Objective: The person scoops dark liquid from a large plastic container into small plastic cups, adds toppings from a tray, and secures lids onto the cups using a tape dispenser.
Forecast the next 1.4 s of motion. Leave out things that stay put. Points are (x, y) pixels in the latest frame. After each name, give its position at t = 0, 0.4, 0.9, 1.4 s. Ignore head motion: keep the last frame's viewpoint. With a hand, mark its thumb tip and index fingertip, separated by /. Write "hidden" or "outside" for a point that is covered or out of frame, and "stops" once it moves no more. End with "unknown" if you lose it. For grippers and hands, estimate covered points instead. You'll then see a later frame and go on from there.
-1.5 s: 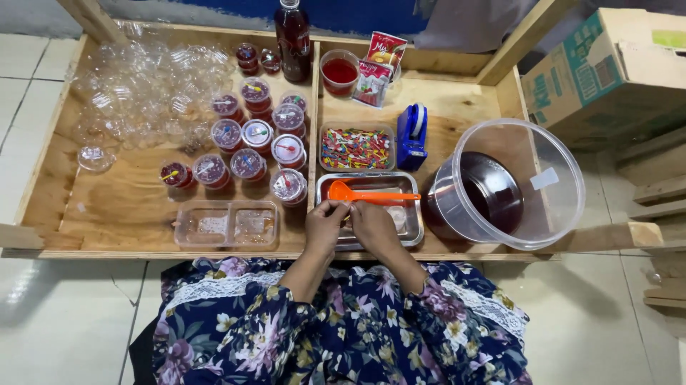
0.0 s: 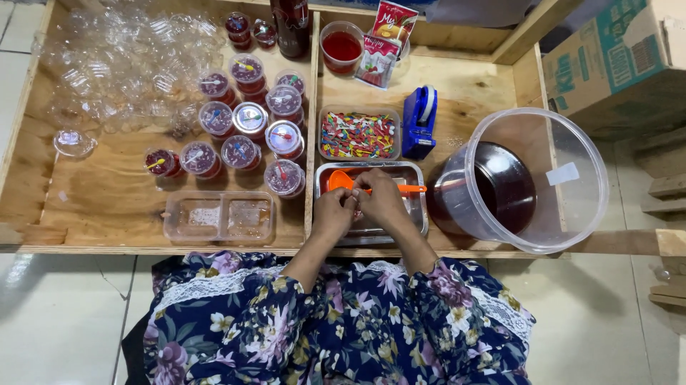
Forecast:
left hand: (359, 202)/(362, 200) (353, 200)/(354, 206) (352, 201)/(352, 215) (342, 203)/(342, 204)

